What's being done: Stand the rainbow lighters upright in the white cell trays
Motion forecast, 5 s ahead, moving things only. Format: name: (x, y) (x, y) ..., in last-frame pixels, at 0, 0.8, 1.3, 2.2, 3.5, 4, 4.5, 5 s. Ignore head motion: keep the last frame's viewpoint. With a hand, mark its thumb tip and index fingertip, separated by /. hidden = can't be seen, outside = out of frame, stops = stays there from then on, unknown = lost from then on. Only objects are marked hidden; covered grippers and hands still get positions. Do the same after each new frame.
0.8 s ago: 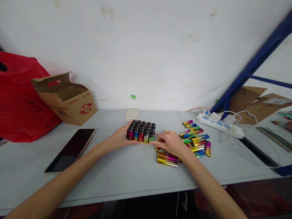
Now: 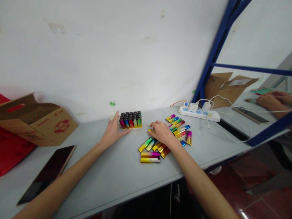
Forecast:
white cell tray: (112, 119) (132, 139) (135, 135) (133, 136) (132, 140) (135, 138) stops
silver-gold lighter: (151, 130) (148, 123) (141, 123) (133, 128) (124, 133) stops
blue-gold lighter: hidden hidden hidden hidden hidden hidden (170, 127) (136, 121)
left hand: (129, 128)/(119, 112) (125, 149)/(127, 141) (131, 143)/(131, 130) (133, 144)/(132, 132) (135, 150)/(131, 135) stops
right hand: (149, 131)/(149, 128) (147, 123)/(147, 123) (141, 122)/(147, 124) (131, 126)/(142, 132) (125, 134)/(131, 136) (151, 122)/(151, 124) (167, 129)/(167, 128) (131, 119)/(138, 118)

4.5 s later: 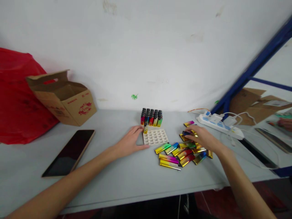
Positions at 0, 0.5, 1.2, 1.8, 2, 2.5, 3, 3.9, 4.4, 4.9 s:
blue-gold lighter: (188, 133) (160, 119) (161, 126) (161, 127) (156, 127) (150, 130) (147, 131) (145, 129) stops
silver-gold lighter: (170, 165) (170, 165) (170, 165) (170, 165) (170, 165) (170, 165) (170, 165) (167, 160) (170, 127) (165, 127)
right hand: (185, 134)/(184, 133) (158, 116)/(162, 116) (155, 115)/(157, 128) (157, 117)/(154, 129) (150, 126)/(151, 128) (147, 128)/(149, 129) (143, 130)/(149, 132) (171, 162)/(168, 162) (167, 122)/(168, 126) unknown

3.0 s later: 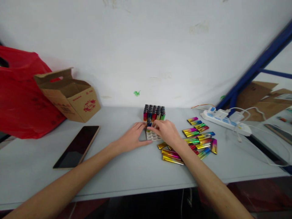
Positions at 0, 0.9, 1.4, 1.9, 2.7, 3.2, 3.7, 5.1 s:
silver-gold lighter: (172, 160) (169, 155) (172, 123) (168, 122) (162, 122) (154, 128) (151, 127) (149, 129)
magenta-gold lighter: (172, 155) (172, 155) (172, 155) (172, 155) (172, 155) (172, 155) (172, 155) (165, 118)
right hand: (146, 126)/(152, 128) (174, 157)/(171, 157) (170, 117)/(171, 122) unknown

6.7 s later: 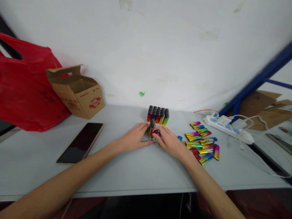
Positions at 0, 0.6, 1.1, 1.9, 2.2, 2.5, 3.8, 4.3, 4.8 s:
magenta-gold lighter: (156, 134) (153, 131) (153, 131) (153, 131) (153, 131) (153, 131) (153, 131) (152, 131) (149, 132)
green-gold lighter: (166, 143) (166, 143) (168, 143) (173, 123) (167, 124) (168, 129) (155, 135) (152, 135) (148, 136)
magenta-gold lighter: (192, 134) (192, 134) (192, 134) (192, 134) (192, 134) (192, 134) (192, 134) (192, 131) (192, 128)
right hand: (153, 134)/(152, 135) (155, 134)/(156, 135) (170, 144)/(167, 142) (170, 113)/(172, 119) (164, 115)/(165, 127) (164, 117)/(168, 132) (151, 135)/(154, 135) (185, 126)/(182, 128) (189, 130)/(186, 131)

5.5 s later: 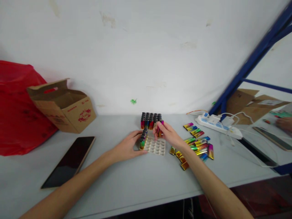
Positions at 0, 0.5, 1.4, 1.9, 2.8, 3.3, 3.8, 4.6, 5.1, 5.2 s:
magenta-gold lighter: (160, 128) (163, 132) (152, 134) (151, 133) (151, 133) (151, 133) (151, 133) (151, 133) hidden hidden
blue-gold lighter: (173, 148) (173, 148) (173, 148) (173, 148) (162, 125) (164, 132) (157, 135) (150, 135) stops
magenta-gold lighter: (188, 125) (188, 125) (188, 125) (188, 125) (188, 125) (188, 125) (188, 125) (188, 125) (184, 126) (180, 128)
right hand: (156, 121)/(157, 129) (151, 126)/(160, 138) (147, 134)/(149, 137) (166, 136)/(166, 134) (158, 117)/(158, 129) (160, 120)/(162, 135) (149, 130)/(156, 135) (156, 126)/(162, 135) (180, 128)/(181, 124) (175, 130)/(176, 126)

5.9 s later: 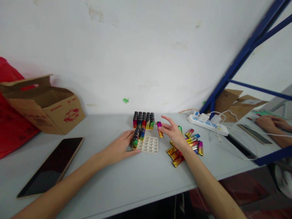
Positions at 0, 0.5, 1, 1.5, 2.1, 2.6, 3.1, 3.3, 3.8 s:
magenta-gold lighter: (160, 130) (162, 125) (163, 131) (156, 131) (145, 137) (142, 138) stops
blue-gold lighter: (184, 127) (184, 127) (184, 127) (184, 127) (184, 127) (176, 131) (168, 129) (167, 127) (162, 127)
right hand: (156, 128)/(159, 118) (155, 122)/(156, 128) (154, 128)/(163, 137) (150, 129)/(153, 136) (139, 139)/(144, 140) (174, 125)/(176, 124) (166, 129)/(164, 126) (162, 123)/(164, 120) (155, 123)/(158, 131)

